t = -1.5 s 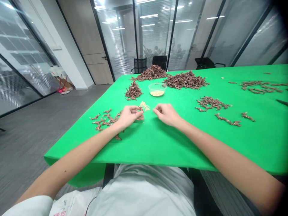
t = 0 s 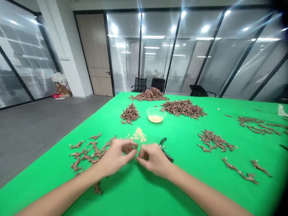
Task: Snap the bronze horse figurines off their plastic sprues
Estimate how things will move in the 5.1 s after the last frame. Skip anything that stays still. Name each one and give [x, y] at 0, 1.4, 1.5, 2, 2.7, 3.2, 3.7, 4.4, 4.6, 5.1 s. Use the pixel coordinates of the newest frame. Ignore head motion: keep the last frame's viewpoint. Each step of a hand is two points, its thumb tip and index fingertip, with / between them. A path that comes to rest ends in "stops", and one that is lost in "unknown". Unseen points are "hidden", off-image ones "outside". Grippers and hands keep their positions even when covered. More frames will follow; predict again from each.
bronze horse figurine: [135, 146] [145, 143] [148, 144] [137, 139] [145, 150] [147, 152] [147, 152] [151, 156] stops
left hand: [138, 152]/[138, 151] [150, 150]/[148, 149] [153, 150]/[151, 149] [143, 145]/[141, 143] [153, 160]/[147, 152] [156, 163]/[149, 152] [156, 163]/[150, 153] [157, 167]/[154, 156] stops
right hand: [139, 159]/[142, 161] [148, 156]/[147, 156] [150, 154]/[148, 156] [148, 154]/[150, 156] [153, 152]/[152, 147] [153, 151]/[153, 150] [154, 150]/[157, 157] [153, 154]/[155, 158] [152, 155]/[154, 159] [152, 154]/[154, 160]

